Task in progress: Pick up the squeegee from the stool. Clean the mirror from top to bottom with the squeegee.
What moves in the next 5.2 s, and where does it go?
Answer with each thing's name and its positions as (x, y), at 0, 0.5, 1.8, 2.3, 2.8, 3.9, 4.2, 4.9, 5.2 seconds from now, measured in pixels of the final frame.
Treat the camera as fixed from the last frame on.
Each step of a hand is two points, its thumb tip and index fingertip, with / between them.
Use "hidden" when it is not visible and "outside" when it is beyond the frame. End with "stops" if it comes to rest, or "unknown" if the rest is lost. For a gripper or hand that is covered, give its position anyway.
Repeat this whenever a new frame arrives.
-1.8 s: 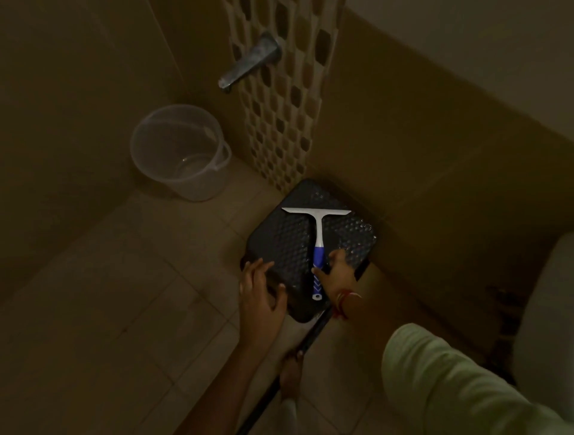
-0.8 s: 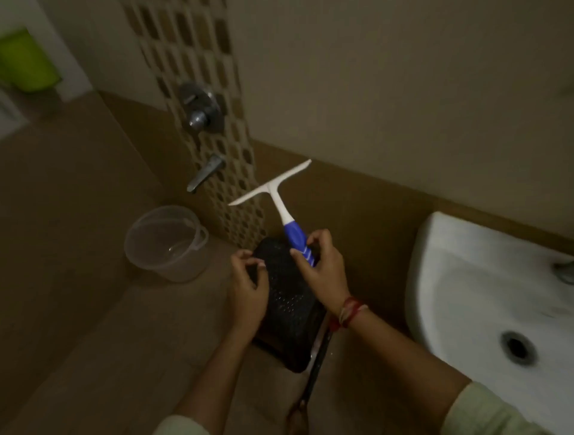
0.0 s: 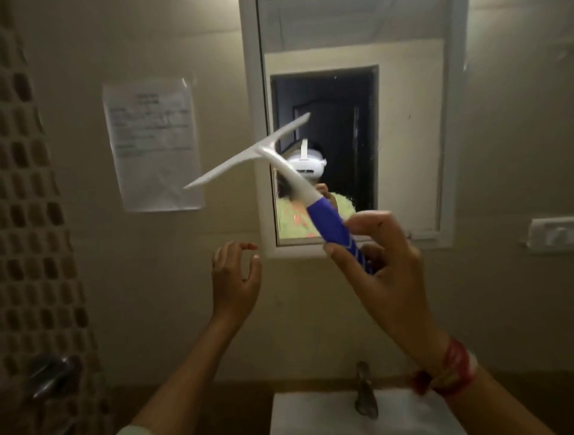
white squeegee with blue handle: (313, 201) (367, 52) (323, 52) (325, 74) (324, 85) (320, 107) (327, 165) stops
left hand: (255, 254)/(256, 250) (267, 170)/(252, 144) unknown
right hand: (328, 248)/(344, 222) (379, 95)/(385, 76) (324, 91)/(313, 104) (325, 110)/(310, 123) (323, 121)/(310, 133) (326, 143)/(306, 169) (322, 202)/(312, 208) (331, 214)/(326, 215) (331, 213)/(328, 218)

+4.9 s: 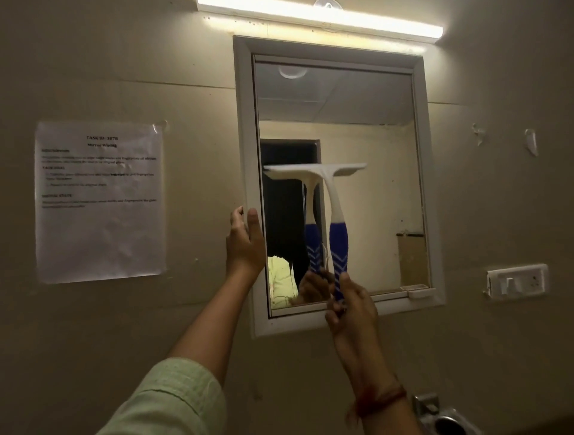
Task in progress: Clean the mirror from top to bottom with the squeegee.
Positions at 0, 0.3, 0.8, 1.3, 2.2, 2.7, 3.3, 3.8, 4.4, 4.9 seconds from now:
white squeegee with blue handle: (338, 223) (335, 223) (333, 229) (336, 219) (335, 261) (331, 280) (333, 263) (335, 282) (331, 290) (336, 302)
right hand: (340, 275)/(331, 277) (341, 274)/(336, 281) (336, 280)/(331, 288) (342, 272)/(332, 285) (340, 313)/(324, 328) (332, 332)/(316, 351) (335, 317)/(321, 339) (337, 335)/(323, 354) (330, 341)/(314, 361) (337, 352)/(323, 373)

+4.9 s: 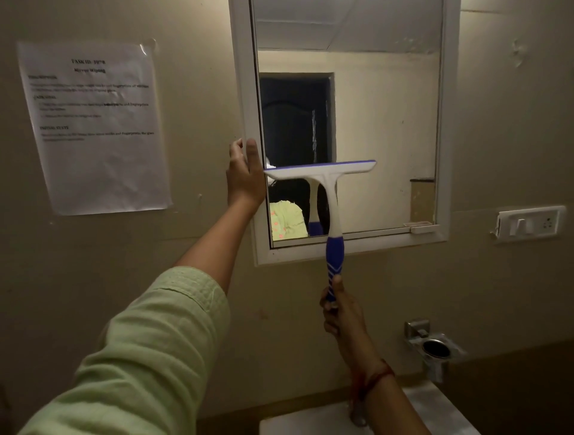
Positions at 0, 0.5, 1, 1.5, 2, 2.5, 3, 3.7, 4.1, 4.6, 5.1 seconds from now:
white squeegee with blue handle: (335, 235) (335, 235) (331, 264) (325, 288) (332, 292) (336, 297) (335, 299) (336, 283) (332, 293) (336, 300) (428, 82)
right hand: (333, 279)/(320, 297) (336, 278)/(324, 301) (332, 305)/(326, 329) (320, 325)/(314, 349) (330, 324)/(328, 360) (343, 340)/(332, 366) (342, 335)/(331, 366) (338, 321)/(335, 354) (331, 332)/(332, 366) (339, 340)/(343, 374) (410, 146)/(388, 184)

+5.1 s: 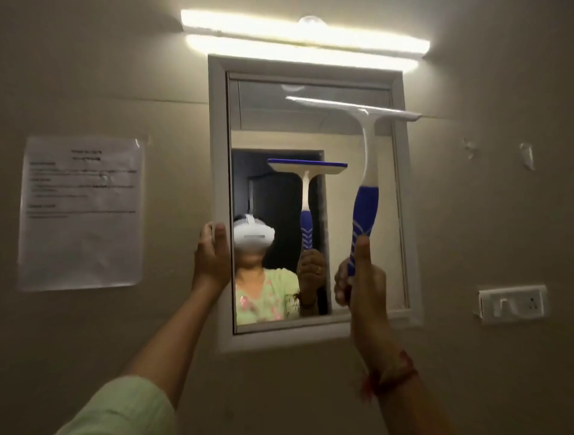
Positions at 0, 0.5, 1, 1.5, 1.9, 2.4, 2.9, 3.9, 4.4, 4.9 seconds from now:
white squeegee with blue handle: (369, 186) (338, 137) (337, 159) (340, 187) (339, 185) (340, 193) (337, 202) (344, 240) (342, 258) (339, 277)
right hand: (359, 240)/(342, 274) (347, 175)/(332, 203) (341, 198)/(321, 225) (343, 225)/(323, 255) (344, 222)/(327, 260) (345, 230)/(327, 261) (342, 240)/(319, 267) (352, 288)/(327, 309) (348, 306)/(324, 325) (342, 326)/(326, 351)

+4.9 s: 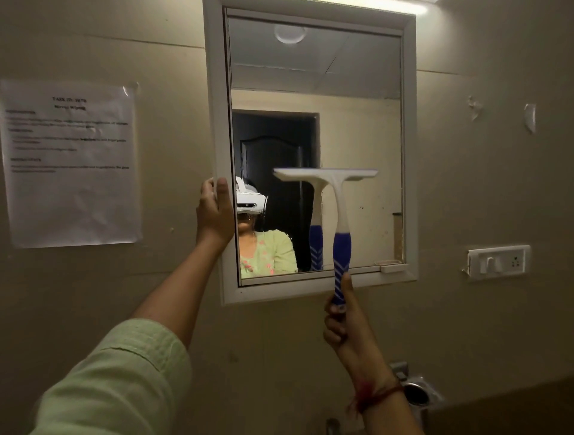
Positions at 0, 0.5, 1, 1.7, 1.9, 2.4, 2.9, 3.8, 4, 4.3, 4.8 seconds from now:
white squeegee with blue handle: (343, 232) (337, 244) (337, 261) (343, 243) (339, 283) (340, 279) (342, 288) (345, 285) (348, 323) (348, 301) (349, 296)
right hand: (345, 277)/(329, 300) (339, 290)/(324, 312) (341, 304)/(325, 329) (344, 289)/(325, 315) (341, 322)/(324, 351) (343, 317)/(324, 344) (342, 327)/(326, 355) (345, 325)/(327, 355) (348, 356)/(332, 390) (349, 340)/(333, 373) (352, 336)/(336, 366)

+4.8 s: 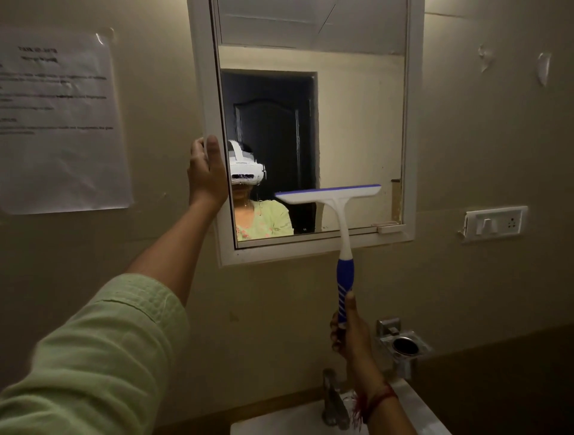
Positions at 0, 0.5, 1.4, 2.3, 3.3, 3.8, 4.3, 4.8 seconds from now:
white squeegee with blue handle: (345, 257) (350, 263) (348, 243) (388, 13) (383, 86) (386, 123) (382, 127) (385, 36)
right hand: (348, 294)/(332, 321) (353, 301)/(337, 328) (357, 290)/(347, 316) (397, 63)/(376, 103) (391, 131)/(370, 163) (393, 164)/(374, 197) (390, 167)/(369, 200) (386, 83)/(375, 127)

